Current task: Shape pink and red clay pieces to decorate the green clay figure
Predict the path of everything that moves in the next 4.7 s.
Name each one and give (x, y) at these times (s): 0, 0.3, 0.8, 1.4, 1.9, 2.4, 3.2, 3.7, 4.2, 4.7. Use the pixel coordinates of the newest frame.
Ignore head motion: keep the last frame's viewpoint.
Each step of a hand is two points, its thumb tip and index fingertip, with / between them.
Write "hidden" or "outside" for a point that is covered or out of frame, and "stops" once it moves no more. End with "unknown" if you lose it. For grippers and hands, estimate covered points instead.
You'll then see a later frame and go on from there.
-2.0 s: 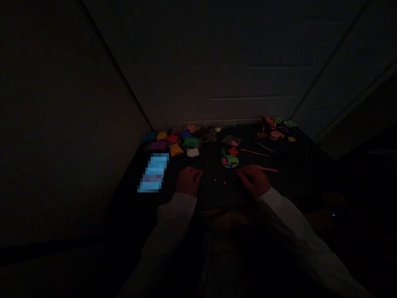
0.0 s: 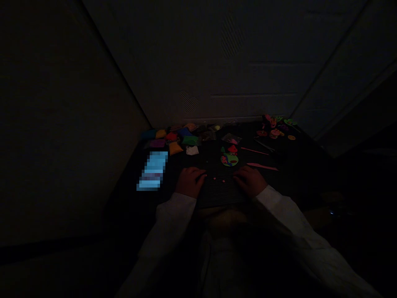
left hand: (205, 176)/(206, 172) (205, 177)/(206, 175) (206, 177)/(206, 176) (206, 177)/(206, 176) (206, 177)/(206, 176) (206, 177)/(207, 174) (204, 178)/(205, 176) (218, 184)/(218, 183) (220, 184)/(220, 183) (204, 175)/(205, 176)
right hand: (235, 178)/(233, 176) (234, 179)/(232, 177) (234, 185)/(229, 178) (235, 187)/(231, 175) (239, 185)/(233, 177) (227, 184)/(224, 178) (225, 182)/(223, 179) (227, 185)/(224, 180) (226, 186)/(223, 181) (227, 188)/(225, 184)

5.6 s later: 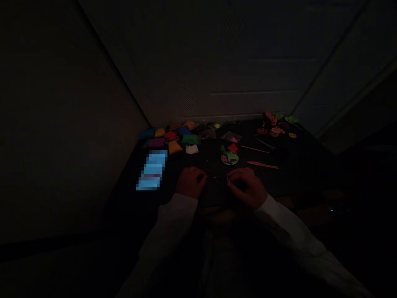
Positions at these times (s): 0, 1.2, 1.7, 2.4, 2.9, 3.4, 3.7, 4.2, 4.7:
small pink clay piece: (228, 181) (236, 178) (240, 175) (224, 176) hidden hidden hidden hidden hidden
right hand: (230, 185)/(230, 182) (242, 171)/(235, 174) (241, 177)/(241, 169) (227, 180)/(224, 176) (230, 182)/(227, 173) (233, 189)/(226, 181) (230, 192)/(225, 180) (228, 195)/(225, 177) (227, 199)/(224, 179)

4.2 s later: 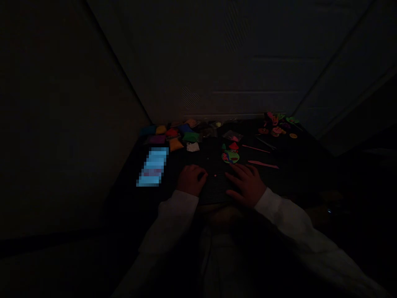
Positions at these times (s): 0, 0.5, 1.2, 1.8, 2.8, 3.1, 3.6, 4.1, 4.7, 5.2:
left hand: (206, 174)/(206, 174) (206, 174)/(206, 173) (206, 174)/(206, 173) (210, 175)/(210, 171) (217, 177)/(216, 175) (216, 177)/(216, 174) (205, 173)/(206, 172) stops
right hand: (228, 193)/(225, 175) (227, 197)/(224, 177) (223, 191)/(223, 173) (238, 183)/(234, 172) (233, 187)/(231, 174) (231, 188)/(229, 174) (237, 185)/(232, 176) stops

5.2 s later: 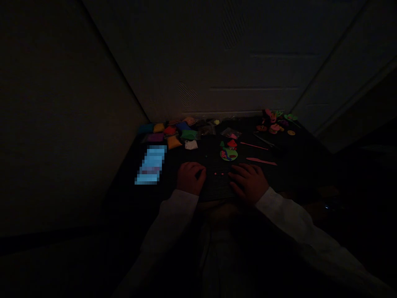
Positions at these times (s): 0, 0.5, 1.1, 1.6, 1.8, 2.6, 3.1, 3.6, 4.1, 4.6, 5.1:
left hand: (205, 171)/(205, 169) (205, 171)/(205, 170) (205, 171)/(205, 170) (206, 171)/(207, 169) (215, 177)/(219, 172) (228, 180)/(230, 171) (230, 182)/(231, 172) (230, 182)/(231, 172) (231, 182)/(230, 173) (228, 179)/(228, 172) (208, 173)/(212, 169)
right hand: (233, 183)/(229, 174) (236, 181)/(231, 173) (235, 180)/(229, 171) (232, 181)/(227, 172) (233, 181)/(227, 172) (240, 175)/(234, 168) (239, 177)/(233, 169) (238, 180)/(230, 171) (237, 179)/(230, 170) (237, 179)/(230, 171) (227, 184)/(221, 174)

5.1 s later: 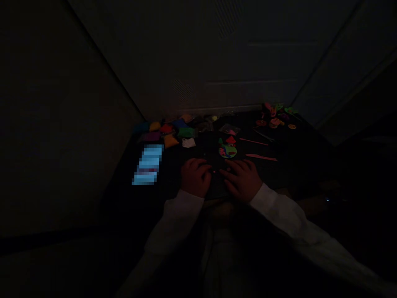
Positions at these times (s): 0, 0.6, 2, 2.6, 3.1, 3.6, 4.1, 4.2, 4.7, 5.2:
left hand: (207, 171)/(211, 167) (208, 171)/(212, 167) (218, 179)/(223, 172) (222, 182)/(224, 172) stops
right hand: (227, 182)/(220, 171) (226, 182)/(221, 173) (231, 178)/(226, 169) (234, 175)/(230, 168) stops

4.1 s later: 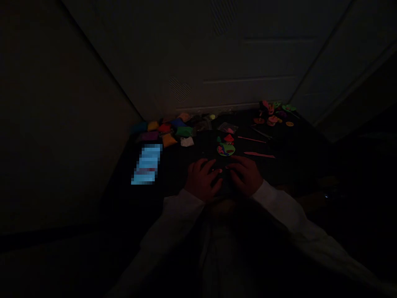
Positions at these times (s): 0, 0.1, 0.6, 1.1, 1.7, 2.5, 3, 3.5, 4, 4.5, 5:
left hand: (220, 180)/(222, 171) (221, 180)/(222, 171) (225, 182)/(223, 169) (222, 182)/(222, 171) (223, 183)/(223, 171) (226, 187)/(224, 170) (218, 183)/(215, 169) (219, 183)/(216, 170) (219, 183)/(216, 171) (215, 181)/(213, 167) (215, 183)/(213, 170)
right hand: (232, 173)/(228, 167) (232, 173)/(228, 167) (232, 173)/(227, 166) (232, 173)/(228, 167) (232, 173)/(228, 166) (232, 173)/(227, 166) (233, 172)/(228, 166) (232, 173)/(228, 166) (232, 173)/(227, 166) (232, 173)/(228, 167) (222, 180)/(216, 172)

